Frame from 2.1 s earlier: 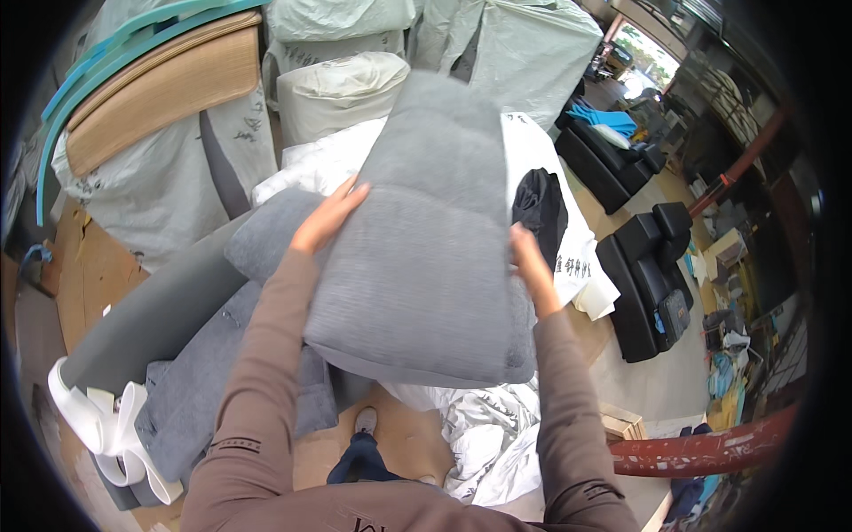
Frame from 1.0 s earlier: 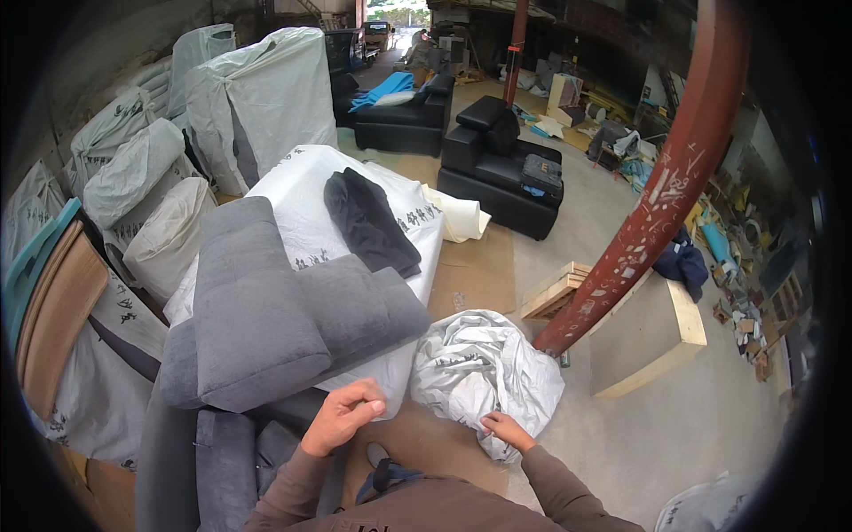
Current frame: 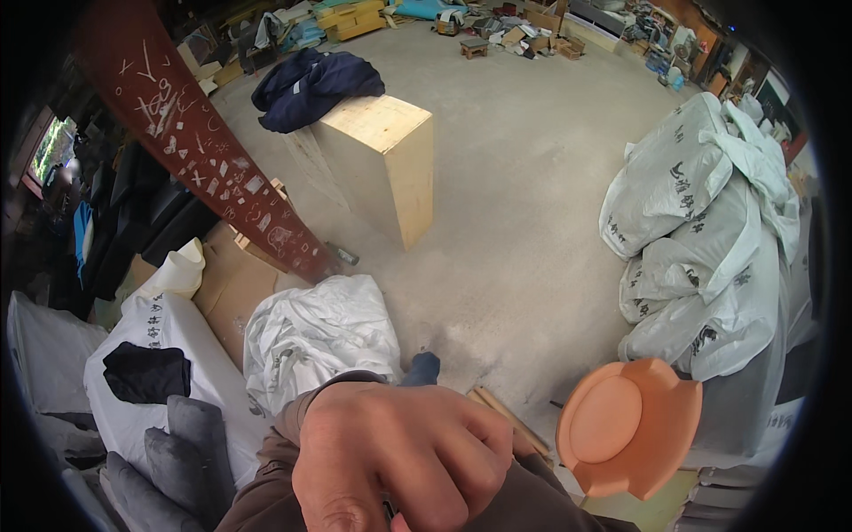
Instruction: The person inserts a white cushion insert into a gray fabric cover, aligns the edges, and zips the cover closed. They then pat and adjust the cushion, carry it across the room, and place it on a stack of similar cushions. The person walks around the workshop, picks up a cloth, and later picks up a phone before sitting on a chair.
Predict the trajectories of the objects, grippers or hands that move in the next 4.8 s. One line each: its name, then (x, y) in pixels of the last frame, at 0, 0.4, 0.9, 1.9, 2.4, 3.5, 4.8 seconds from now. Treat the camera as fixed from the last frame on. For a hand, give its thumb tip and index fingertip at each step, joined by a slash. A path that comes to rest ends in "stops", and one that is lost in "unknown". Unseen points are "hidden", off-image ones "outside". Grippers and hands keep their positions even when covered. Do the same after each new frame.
left hand: outside (506, 156)/(519, 154) (491, 156)/(482, 162) (419, 42)/(416, 44) (382, 108)/(380, 118) (330, 48)/(329, 53) (291, 48)/(293, 51)
right hand: (496, 430)/(492, 432) (556, 348)/(553, 354) (568, 259)/(567, 263) (515, 138)/(517, 147) (464, 47)/(465, 51) (412, 49)/(414, 52) (332, 26)/(334, 27)

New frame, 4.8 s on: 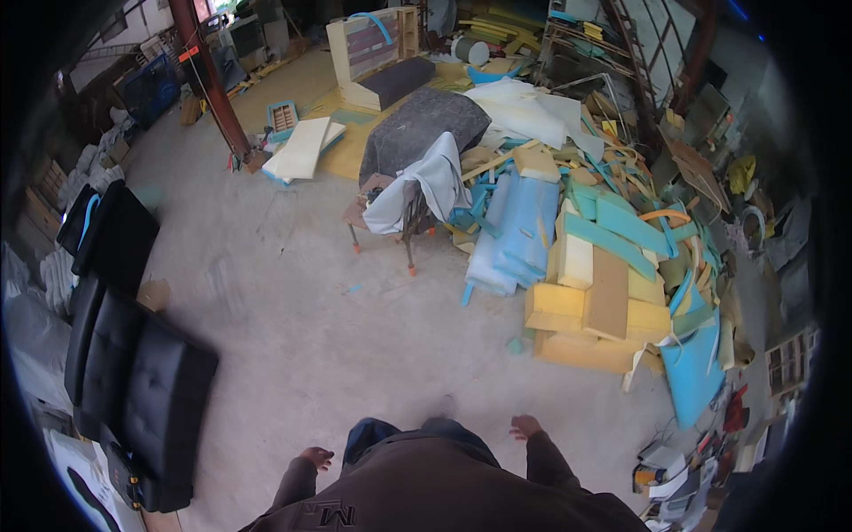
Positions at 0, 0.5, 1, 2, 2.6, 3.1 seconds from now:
light gray fabric cover: (423, 184) (423, 184) (423, 184) (433, 133) (416, 146) (393, 123)
left hand: (335, 454)/(337, 459) (335, 351)/(332, 362) (425, 217)/(421, 225) (439, 182)/(440, 188) (422, 172)/(426, 169) (363, 118)/(357, 118)
right hand: (511, 419)/(511, 422) (489, 269)/(488, 272) (471, 221)/(481, 215) (425, 95)/(422, 96) (443, 165)/(439, 159) (453, 126)/(447, 113)

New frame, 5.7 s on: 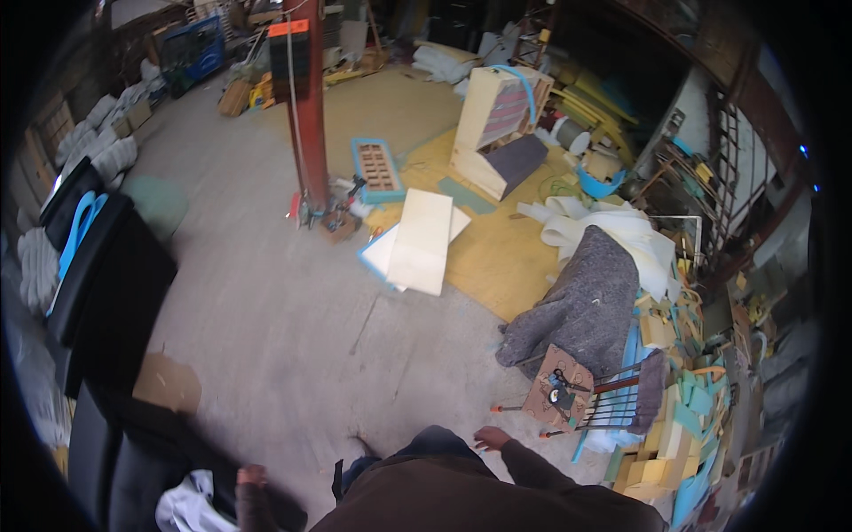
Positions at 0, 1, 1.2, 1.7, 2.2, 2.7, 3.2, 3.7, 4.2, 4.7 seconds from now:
thin metal rod: hidden hidden hidden (495, 72) (495, 72) (495, 73) (486, 63) (430, 56) (380, 62) (332, 65)
left hand: (262, 474)/(262, 479) (368, 332)/(365, 338) (386, 303)/(383, 310) (425, 198)/(424, 202) (454, 199)/(451, 205) (441, 186)/(438, 192) (417, 114)/(416, 117) (435, 67)/(436, 70) (391, 74)/(392, 77) (343, 71)/(341, 75)
right hand: (474, 435)/(473, 439) (525, 299)/(523, 304) (514, 274)/(513, 278) (551, 287)/(551, 292) (528, 165)/(528, 169) (502, 88)/(505, 91) (496, 82)/(495, 85) (443, 69)/(445, 73) (444, 87)/(445, 90) (437, 103)/(439, 107)

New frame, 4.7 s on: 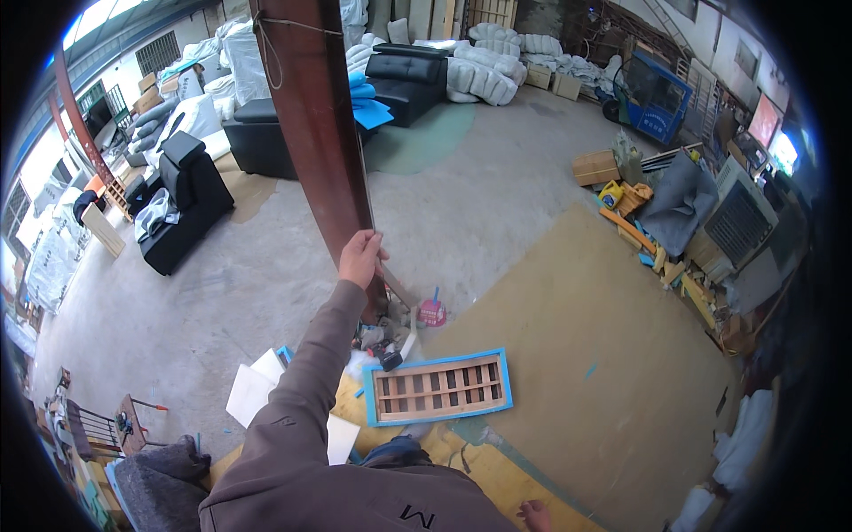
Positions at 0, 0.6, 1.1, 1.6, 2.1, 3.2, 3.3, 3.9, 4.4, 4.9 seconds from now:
thin metal rod: (369, 202) (366, 161) (360, 154) (362, 151) (359, 165) hidden hidden hidden hidden hidden
left hand: (377, 236)/(381, 238) (377, 191)/(382, 195) (373, 191)/(379, 193) (377, 190)/(381, 192) (374, 197)/(379, 200) (310, 515)/(310, 516) (313, 518)/(313, 519) outside (261, 524)/(265, 523) outside
right hand: (524, 502)/(520, 504) (515, 503)/(509, 507) (509, 501)/(506, 505) (509, 496)/(506, 501) (512, 493)/(511, 496) (530, 476)/(529, 478) (523, 474)/(522, 476) (438, 485)/(441, 485) (413, 526)/(418, 528) (462, 489)/(445, 496)

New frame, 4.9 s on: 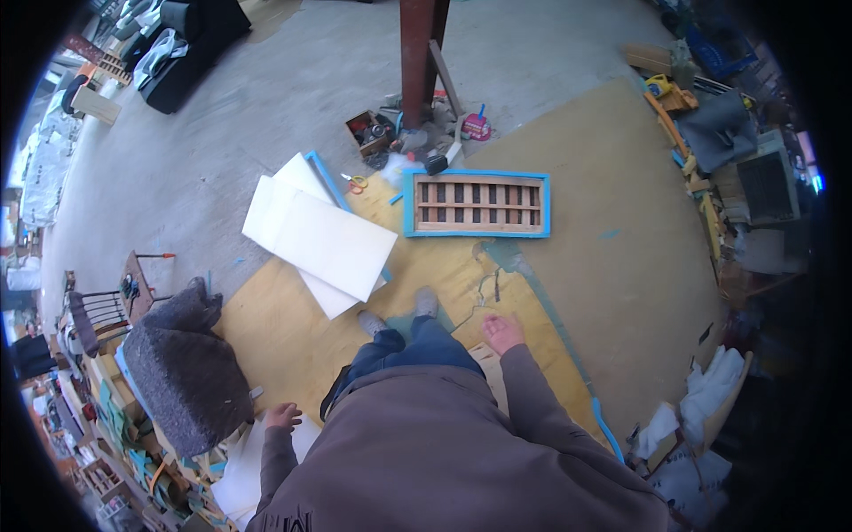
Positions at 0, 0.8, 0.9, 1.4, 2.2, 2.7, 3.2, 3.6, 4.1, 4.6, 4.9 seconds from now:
left hand: (293, 404)/(294, 405) (342, 351)/(343, 344) (308, 366)/(309, 362) (263, 418)/(269, 418) (223, 397)/(230, 400) (159, 317)/(165, 317) (121, 282)/(125, 282) (142, 296)/(147, 298) (139, 288)/(144, 289) (138, 285)/(144, 301) (140, 285)/(146, 293)
right hand: (514, 309)/(495, 316) (409, 261)/(412, 261) (400, 276)/(407, 270) (383, 300)/(388, 301) (256, 246)/(264, 246) (153, 158)/(159, 160) (191, 178)/(199, 179) (141, 151)/(146, 152) (124, 244)/(129, 242) (137, 282)/(141, 275) (136, 282)/(139, 278)

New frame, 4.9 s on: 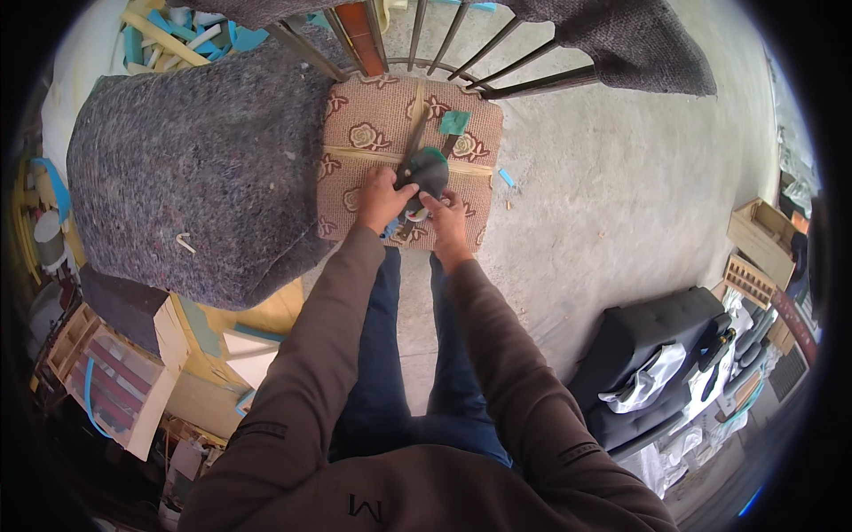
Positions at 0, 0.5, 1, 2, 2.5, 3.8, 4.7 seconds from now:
bunch of scissors and small tools: (423, 173) (425, 183) (138, 189) (135, 211) (135, 211) hidden hidden
left hand: (415, 191)/(391, 181) (417, 208)/(398, 201) (150, 214)/(144, 216) (458, 422)/(461, 418) (525, 410)/(529, 402) (474, 448)/(475, 443) (394, 504)/(395, 500)
right hand: (427, 192)/(434, 193) (420, 211)/(421, 203) (159, 211)/(163, 208) (468, 236)/(471, 233) (402, 344)/(402, 334) (342, 476)/(341, 473) (366, 484)/(364, 481)

